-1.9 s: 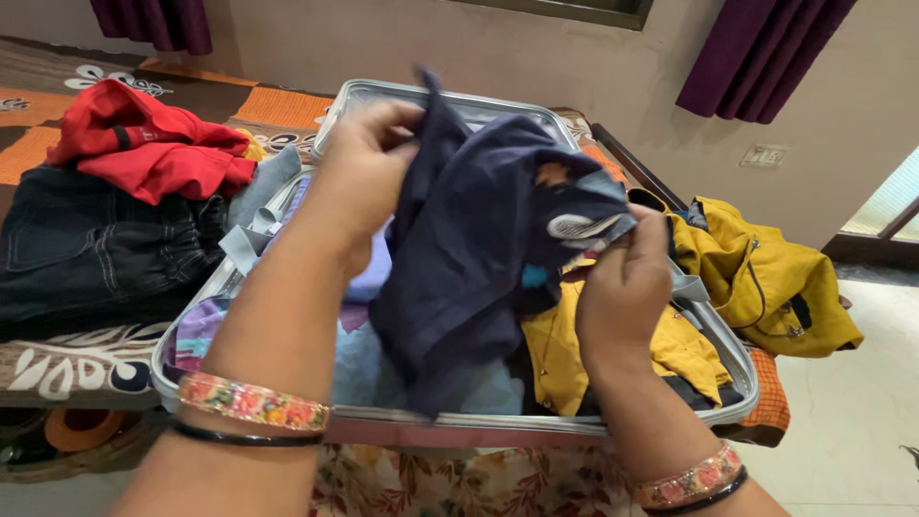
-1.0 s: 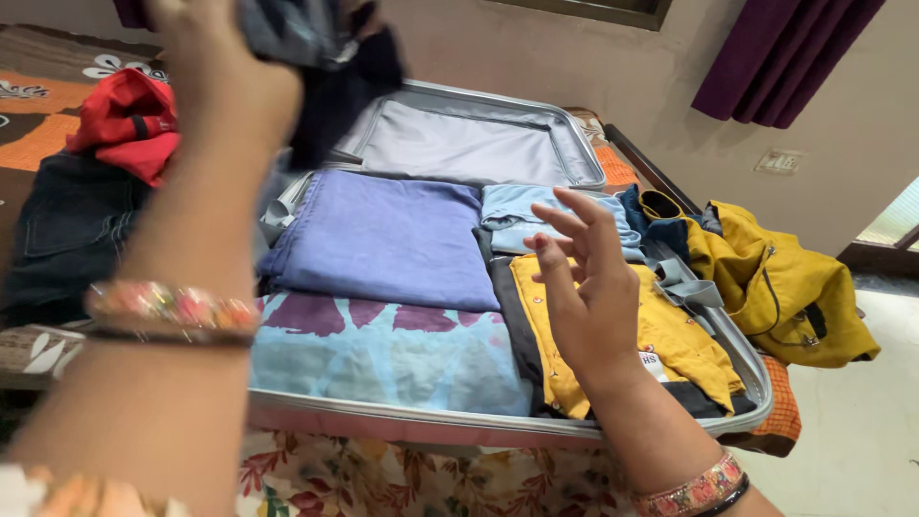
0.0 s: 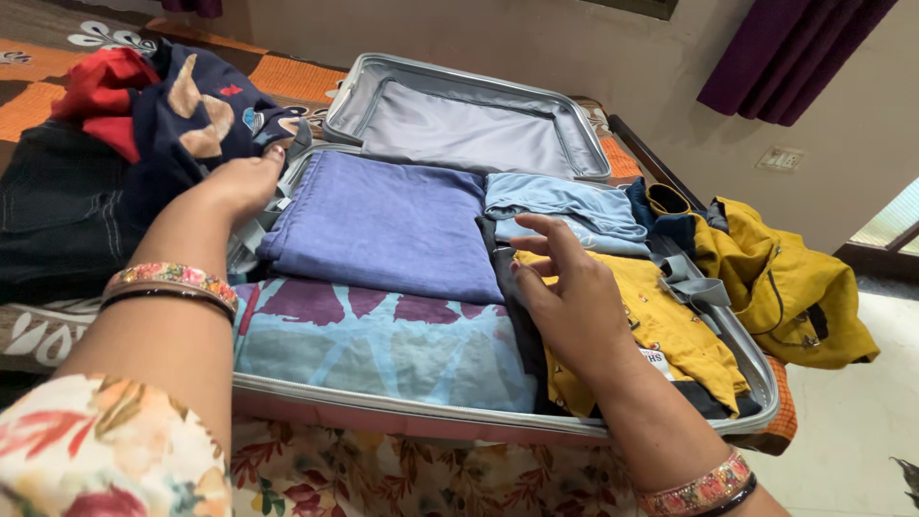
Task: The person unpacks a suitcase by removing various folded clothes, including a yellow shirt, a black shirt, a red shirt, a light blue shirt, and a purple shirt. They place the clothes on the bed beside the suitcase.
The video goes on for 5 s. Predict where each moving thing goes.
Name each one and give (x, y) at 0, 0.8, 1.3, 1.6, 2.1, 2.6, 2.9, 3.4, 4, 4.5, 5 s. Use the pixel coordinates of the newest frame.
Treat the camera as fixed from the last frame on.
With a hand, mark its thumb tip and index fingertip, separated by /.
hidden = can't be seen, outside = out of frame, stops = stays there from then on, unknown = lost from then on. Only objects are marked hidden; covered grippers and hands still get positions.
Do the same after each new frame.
yellow patterned shirt: (639, 330) (639, 330) (639, 330) (644, 338) (644, 303) (504, 251) (510, 236) (557, 212) (546, 246) (577, 250) (617, 139)
left hand: (276, 151)/(263, 176) (480, 263)/(463, 220) (491, 303)/(481, 257) (519, 299)/(494, 269) (509, 287)/(494, 262) (503, 273)/(505, 233) (521, 264)/(527, 220) (483, 228)/(470, 216) (511, 256)/(501, 226) (524, 261)/(521, 221) (426, 202)/(417, 157)
right hand: (520, 269)/(520, 218) (512, 288)/(506, 275) (559, 287)/(593, 257) (555, 317)/(590, 291) (661, 186)/(661, 200) (551, 334)/(562, 334) (545, 258)/(542, 229) (635, 180)/(632, 187) (596, 201)/(595, 206) (643, 146)/(625, 152) (891, 142)/(863, 139)

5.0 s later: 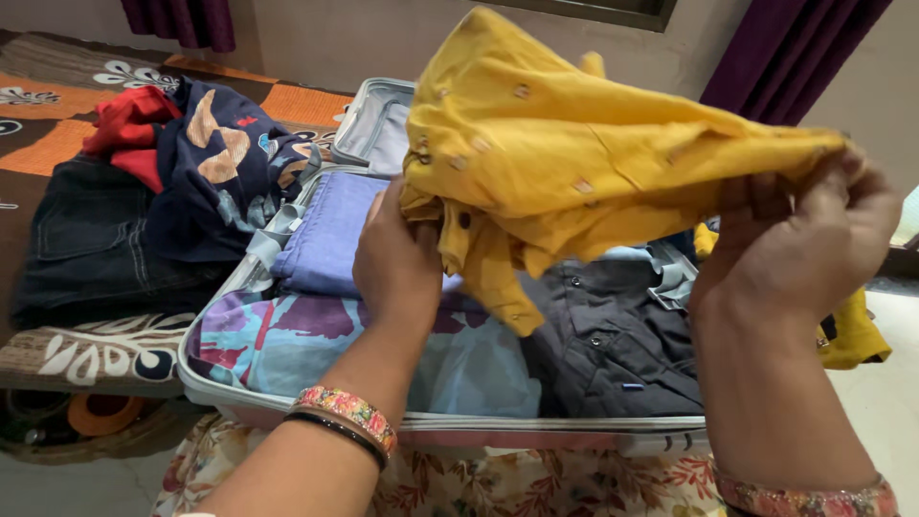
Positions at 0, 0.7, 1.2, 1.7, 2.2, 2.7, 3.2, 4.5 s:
yellow patterned shirt: (567, 158) (515, 212) (561, 184) (510, 288) (685, 192) (665, 261) (674, 230) (784, 246)
left hand: (426, 217)/(416, 176) (473, 197)/(428, 131) (353, 186)/(339, 170) (506, 251)/(508, 215) (524, 247)/(512, 194) (523, 261)/(519, 229) (530, 282)/(521, 251) (536, 293)/(528, 278)
right hand: (856, 151)/(830, 148) (593, 230)/(612, 193) (755, 143)/(753, 112) (524, 308)/(556, 203) (819, 142)/(834, 135) (609, 285)/(661, 233) (660, 242)/(692, 201) (719, 286)/(720, 246)

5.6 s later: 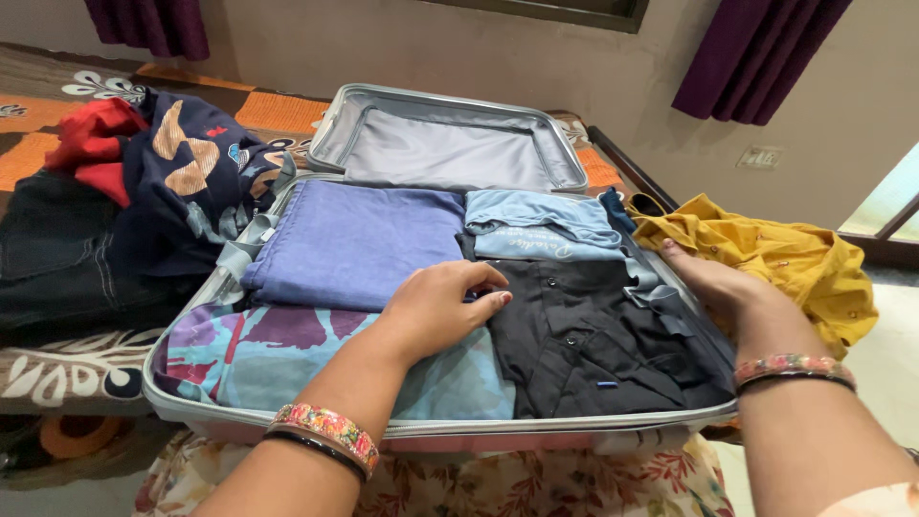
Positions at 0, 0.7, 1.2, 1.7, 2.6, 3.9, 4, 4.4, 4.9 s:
yellow patterned shirt: (768, 266) (814, 297) stops
black button shirt: (592, 339) (585, 338) (573, 322) (496, 285) (456, 261) (526, 208) (548, 136) (405, 249) (449, 295)
left hand: (503, 301)/(501, 289) (494, 300)/(495, 284) (474, 253)/(472, 246) (500, 282)/(501, 240) (442, 219)/(466, 206) (360, 160)/(370, 141) (319, 110)/(330, 92) (365, 166)/(397, 167) (460, 241)/(485, 244)
right hand: (664, 244)/(673, 267) (545, 338)/(590, 316) (596, 233)/(590, 236) (532, 186)/(508, 189) (497, 261)/(518, 243) (747, 124)/(730, 123) (872, 131)/(838, 103) (621, 241)/(626, 197) (528, 235)/(520, 229)

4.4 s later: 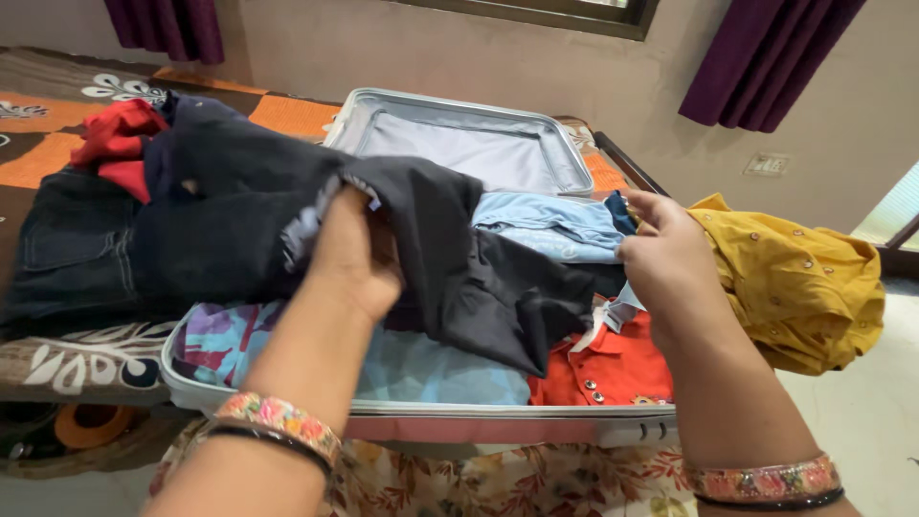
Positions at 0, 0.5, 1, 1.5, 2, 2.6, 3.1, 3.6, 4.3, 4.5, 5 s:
black button shirt: (409, 244) (449, 283) (543, 247) (517, 299) (530, 244) (577, 248) (521, 181) (251, 91) (165, 169) (175, 158) (166, 145)
left hand: (371, 167)/(402, 169) (461, 240)/(485, 244) (454, 249)/(464, 248) (546, 262)/(539, 190) (567, 304)/(545, 293) (475, 184)/(456, 170) (475, 174)/(461, 153) (222, 71)/(191, 32) (362, 205)/(348, 161) (373, 223)/(366, 180) (338, 106)/(298, 87)
right hand: (618, 243)/(623, 201) (527, 235)/(520, 230) (676, 171)/(666, 170) (582, 173)/(575, 170) (653, 138)/(643, 133) (732, 127)/(714, 114) (606, 106)/(593, 88) (427, 241)/(429, 176) (424, 333)/(419, 287) stops

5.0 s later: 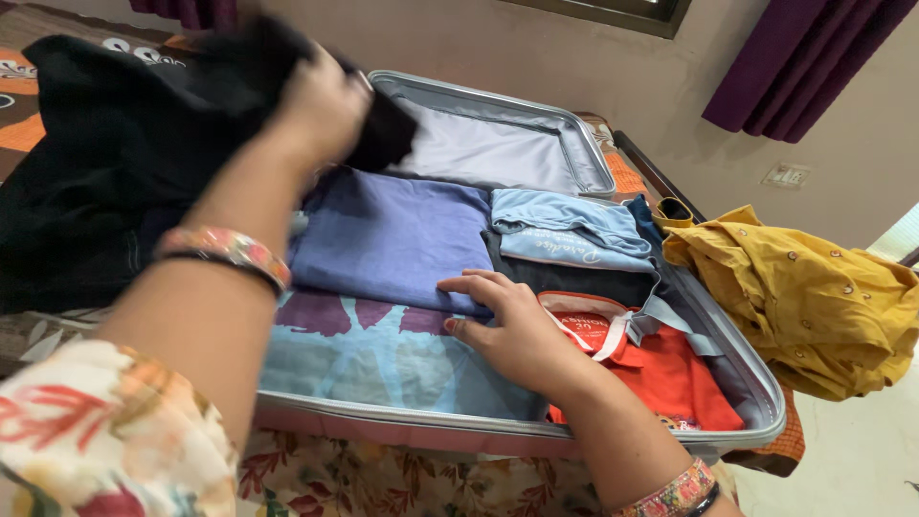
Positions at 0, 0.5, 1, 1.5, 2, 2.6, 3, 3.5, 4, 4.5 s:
black button shirt: (187, 122) (158, 128) (164, 152) stops
red polo shirt: (653, 368) (653, 368) (653, 368) (653, 368) (653, 368) (653, 368) (590, 360) (618, 319) (573, 195) (562, 179)
left hand: (362, 88)/(321, 67) (280, 170)/(228, 138) (252, 199)/(230, 159) (251, 214)/(237, 202) (476, 269)/(467, 271) (478, 293)/(471, 273) (478, 296)/(471, 273) (490, 299)/(475, 271) (492, 247)/(500, 264) (453, 69)/(529, 75)
right hand: (447, 327)/(440, 286) (450, 330)/(443, 288) (453, 327)/(445, 288) (453, 331)/(443, 290) (461, 325)/(447, 292) (580, 393)/(588, 332) (579, 386)/(589, 338) (638, 254)/(628, 242) (685, 102)/(671, 93) (565, 244)/(626, 158)

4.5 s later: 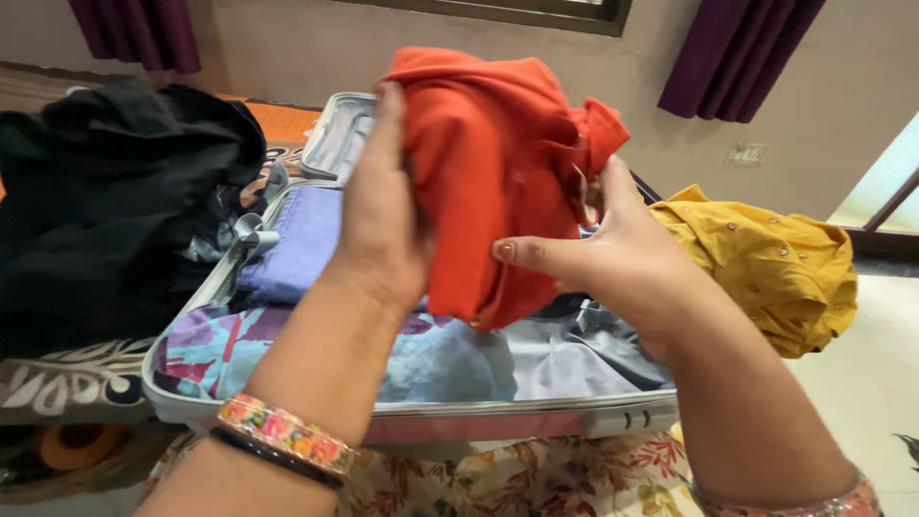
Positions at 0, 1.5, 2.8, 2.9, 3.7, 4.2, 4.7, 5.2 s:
red polo shirt: (495, 180) (621, 167) stops
light blue t-shirt: (526, 222) (526, 222) (481, 264) (487, 258) (506, 253) (519, 243) (491, 296) (499, 293)
left hand: (390, 88)/(461, 88) (516, 320)/(510, 322) (451, 243)/(459, 234) (449, 241)/(461, 232) (472, 230)/(409, 191) (488, 207)/(474, 181) (306, 166)/(267, 102) (468, 296)/(467, 265)
right hand: (510, 238)/(562, 156) (564, 219)/(574, 196) (500, 277)/(527, 256) (498, 281)/(527, 268) (587, 225)/(588, 220) (621, 217)/(613, 216) (658, 224)/(647, 223) (653, 227)/(641, 223)

